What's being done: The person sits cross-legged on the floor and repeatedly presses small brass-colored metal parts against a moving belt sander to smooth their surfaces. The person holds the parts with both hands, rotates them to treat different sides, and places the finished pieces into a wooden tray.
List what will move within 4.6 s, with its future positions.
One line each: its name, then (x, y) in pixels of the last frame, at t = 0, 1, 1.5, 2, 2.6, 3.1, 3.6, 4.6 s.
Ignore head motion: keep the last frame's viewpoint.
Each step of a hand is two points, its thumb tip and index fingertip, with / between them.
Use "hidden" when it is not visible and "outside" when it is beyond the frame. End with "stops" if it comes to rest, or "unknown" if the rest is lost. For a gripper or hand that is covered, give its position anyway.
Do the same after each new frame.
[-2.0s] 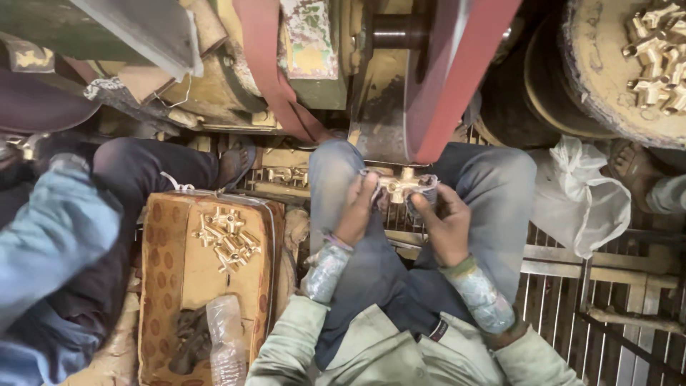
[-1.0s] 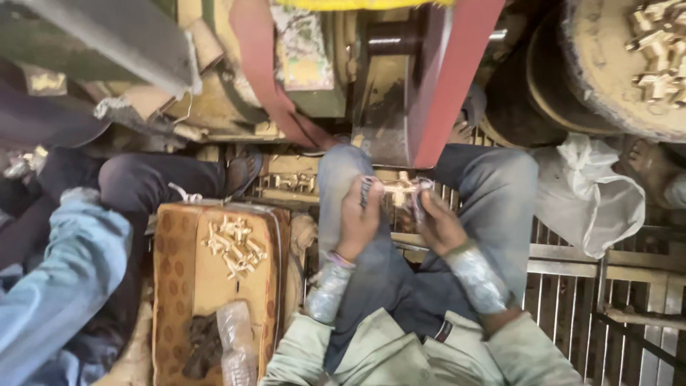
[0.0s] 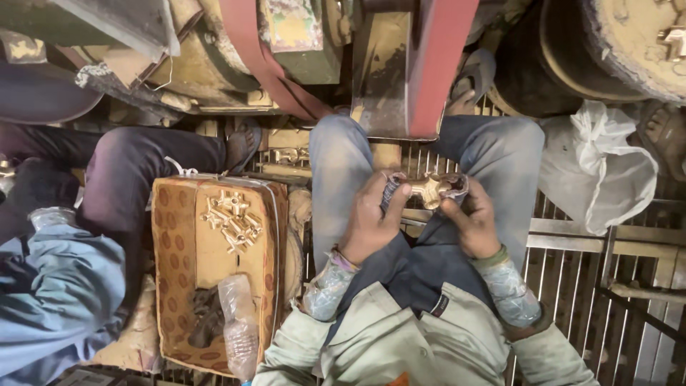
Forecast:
brass cross-shaped fitting: (430, 190) (405, 145) (410, 147) (401, 163) (406, 142) (395, 167) (386, 203) (430, 144)
left hand: (403, 187)/(399, 178) (385, 132)/(390, 140) (397, 138)/(394, 137) (378, 153)/(386, 152) (391, 133)/(400, 134) (377, 154)/(382, 158) (371, 173)/(382, 180) (415, 155)/(417, 145)
right hand: (443, 202)/(449, 177) (420, 157)/(423, 150) (425, 154)/(423, 143) (415, 179)/(420, 171) (427, 150)/(428, 145) (411, 184)/(420, 172) (434, 207)/(412, 196) (441, 155)/(444, 134)

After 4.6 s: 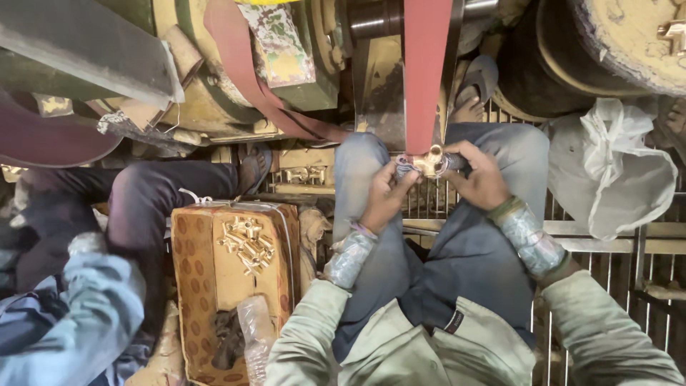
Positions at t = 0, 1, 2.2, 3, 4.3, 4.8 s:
brass cross-shaped fitting: (431, 163) (437, 163) (440, 156) (411, 199) (429, 155) (438, 143)
left hand: (416, 175)/(417, 165) (422, 170)/(417, 162) (427, 158)/(426, 156) (386, 222)/(379, 208) (414, 161)/(417, 154) (414, 157)/(411, 148)
right hand: (443, 174)/(443, 153) (456, 143)/(454, 163) (456, 139)/(449, 145) (438, 217)/(430, 199) (440, 165)/(433, 149) (451, 134)/(443, 141)

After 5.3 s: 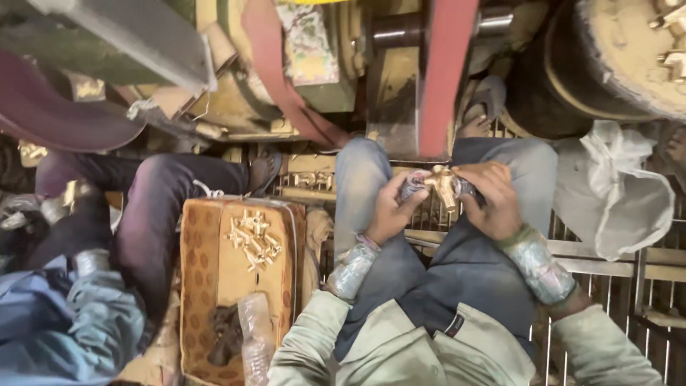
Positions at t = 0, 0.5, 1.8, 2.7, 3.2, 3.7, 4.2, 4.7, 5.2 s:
brass cross-shaped fitting: (442, 183) (436, 170) hidden hidden hidden hidden hidden hidden hidden
brass cross-shaped fitting: hidden hidden hidden hidden hidden (216, 268) (373, 225) (422, 224) (430, 214)
left hand: (424, 193)/(425, 177) (423, 174)/(425, 169) (430, 195)/(424, 189) (238, 282)/(233, 285) (254, 248)/(235, 248) (221, 252)/(219, 249) (356, 227)/(357, 208) (398, 228)/(405, 209) (408, 208)/(412, 201)
right hand: (459, 194)/(459, 171) (446, 168)/(446, 155) (544, 103)/(549, 105) (440, 209)/(450, 192) (436, 211)/(446, 191) (407, 205)/(401, 191) (413, 219)/(387, 227) (442, 231)/(441, 212) (448, 225)/(449, 207)

